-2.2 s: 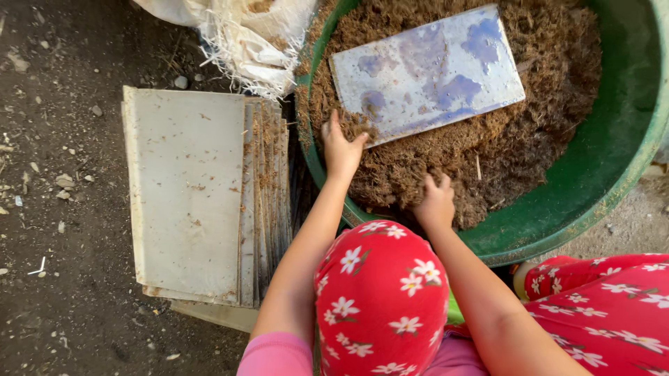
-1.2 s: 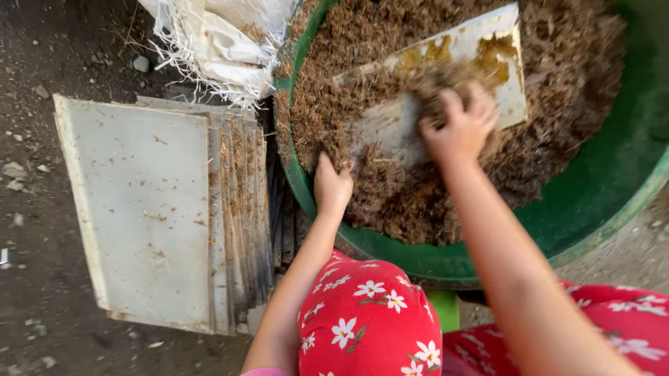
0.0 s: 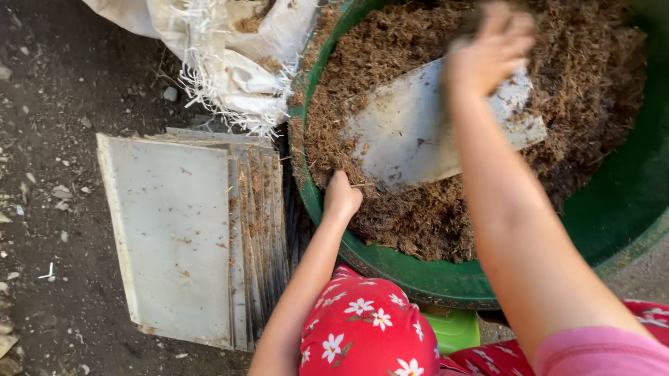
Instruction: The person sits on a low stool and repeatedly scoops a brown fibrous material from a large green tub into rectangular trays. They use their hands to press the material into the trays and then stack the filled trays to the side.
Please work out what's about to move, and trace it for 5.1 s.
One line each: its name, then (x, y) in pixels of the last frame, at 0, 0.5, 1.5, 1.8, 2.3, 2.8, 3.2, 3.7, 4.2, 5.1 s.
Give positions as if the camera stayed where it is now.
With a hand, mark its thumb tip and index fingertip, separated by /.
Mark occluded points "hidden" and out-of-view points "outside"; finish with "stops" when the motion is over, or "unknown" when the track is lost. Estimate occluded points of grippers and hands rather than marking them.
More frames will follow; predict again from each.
rectangular metal tray with purple patches: (439, 120) (433, 121) (445, 110) (449, 109) (442, 102) (427, 88) (429, 94) (429, 94) (428, 92) (446, 81)
left hand: (352, 189)/(345, 178) (346, 187)/(338, 176) (357, 189)/(350, 178) (354, 184)/(347, 178) (351, 175)/(345, 165) (380, 192)/(377, 183) (343, 132)/(332, 111) (348, 146)/(341, 128) (333, 151)/(325, 139) (360, 156)/(355, 143)
right hand: (470, 51)/(501, 14) (481, 52)/(497, 20) (470, 109)/(494, 78) (360, 120)/(351, 86) (513, 122)/(550, 102) (489, 143)/(497, 137) (440, 147)/(448, 143) (455, 144)/(456, 136) (383, 221)/(409, 191) (422, 97)/(456, 69)

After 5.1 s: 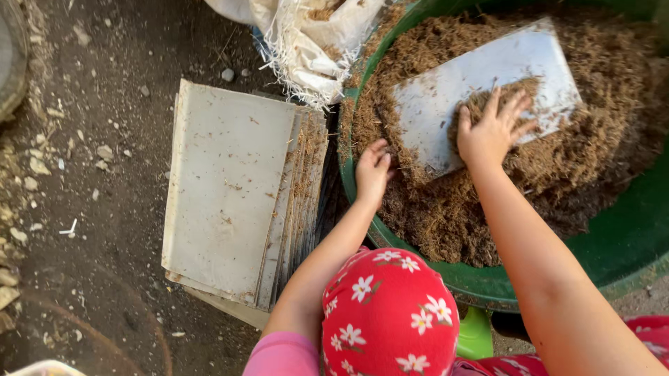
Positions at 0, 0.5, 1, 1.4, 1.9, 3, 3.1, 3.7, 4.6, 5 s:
rectangular metal tray with purple patches: (483, 99) (494, 102) (487, 107) (492, 107) (472, 98) outside (538, 11) (441, 106) (464, 133) (456, 147)
left hand: (391, 158)/(387, 147) (418, 195)/(419, 187) (409, 192)/(406, 189) (400, 192)/(401, 183) (393, 176)/(394, 169) (418, 0)/outside (418, 24)/(434, 6) (365, 165)/(361, 154) (376, 154)/(375, 146) (370, 177)/(366, 164)
right hand: (460, 110)/(494, 89) (391, 128)/(381, 100) (487, 94)/(526, 70) (402, 102)/(393, 57) (409, 165)/(414, 137) (421, 213)/(466, 172) (420, 213)/(466, 173) (445, 219)/(472, 184) (386, 171)/(393, 143) (522, 145)/(531, 119)

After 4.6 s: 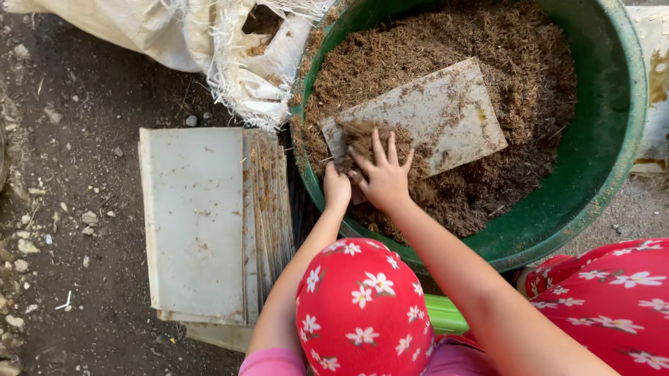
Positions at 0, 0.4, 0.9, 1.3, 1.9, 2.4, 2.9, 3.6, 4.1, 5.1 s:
rectangular metal tray with purple patches: (414, 127) (413, 141) (417, 137) (414, 151) (429, 136) (426, 128) (427, 127) (428, 139) (425, 142) (428, 122)
left hand: (342, 163)/(340, 157) (343, 187)/(336, 175) (343, 184)/(337, 172) (342, 192)/(336, 180) (355, 179)/(349, 171) (356, 165)/(351, 158) (351, 167)/(346, 159) (345, 183)/(338, 174) (353, 183)/(352, 175) (377, 199)/(381, 197)
right hand: (352, 176)/(351, 149) (466, 126)/(467, 103) (350, 157)/(351, 148) (466, 75)/(466, 59) (517, 164)/(529, 133) (465, 209)/(469, 189) (397, 146)/(407, 120) (358, 167)/(351, 145) (461, 80)/(478, 54) (361, 116)/(358, 101)

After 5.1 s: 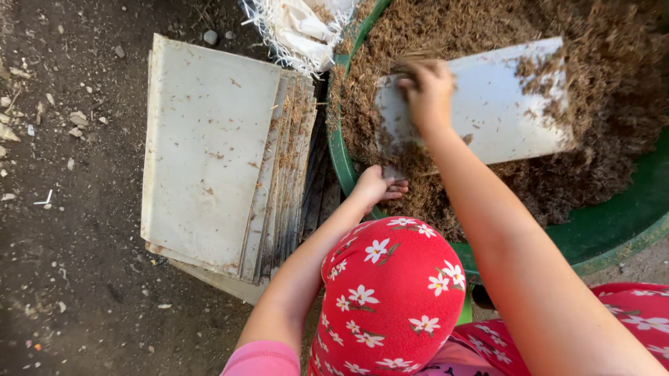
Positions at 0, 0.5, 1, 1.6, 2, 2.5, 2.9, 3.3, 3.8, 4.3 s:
rectangular metal tray with purple patches: (473, 107) (474, 104) (468, 104) (469, 107) (476, 112) (478, 111) (465, 117) (461, 114) (457, 115) (469, 115)
left hand: (392, 175)/(397, 174) (384, 171)/(391, 163) (378, 165)/(384, 158) (379, 162)/(385, 159) (382, 168)/(382, 163) (377, 167)/(382, 165) (375, 163)/(380, 164) (364, 167)/(370, 161) (360, 165)/(364, 163) (371, 151)/(373, 151)
right hand: (405, 82)/(407, 63) (443, 151)/(432, 143) (372, 138)/(374, 111) (381, 145)/(369, 116) (394, 80)/(393, 41) (365, 116)/(360, 82) (545, 109)/(572, 87) (376, 151)/(380, 122) (555, 161)/(572, 149) (432, 203)/(471, 189)

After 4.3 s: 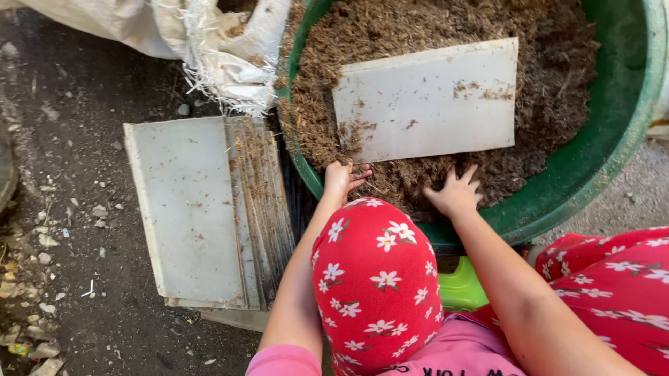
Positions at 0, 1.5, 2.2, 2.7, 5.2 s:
rectangular metal tray with purple patches: (426, 100) (427, 116) (416, 112) (414, 112) (7, 359)
left hand: (350, 161)/(353, 160) (353, 165)/(358, 166) (347, 172)/(348, 173) (326, 123)/(316, 112) outside
right hand: (423, 190)/(456, 166) (454, 49)/(463, 29) (485, 100)/(514, 83) (373, 131)/(381, 99) unknown

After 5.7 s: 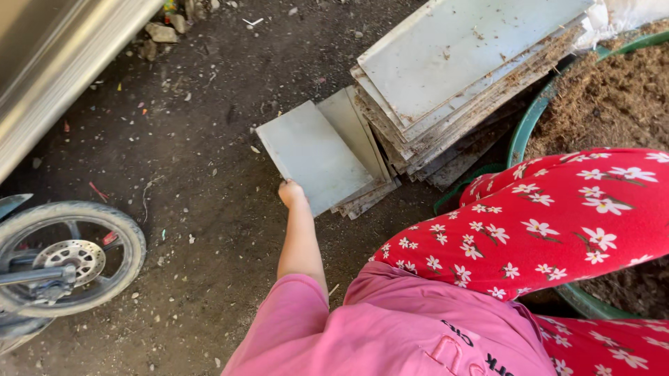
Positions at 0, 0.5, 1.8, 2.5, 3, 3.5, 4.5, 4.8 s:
rectangular metal tray with purple patches: (314, 157) (352, 145) stops
left hand: (286, 172)/(291, 174) (285, 112)/(258, 98) (510, 153)/(531, 136) (512, 154)/(532, 137) (533, 159)/(551, 145) (552, 166)/(577, 135) (543, 168)/(566, 133) (541, 167)/(563, 135)

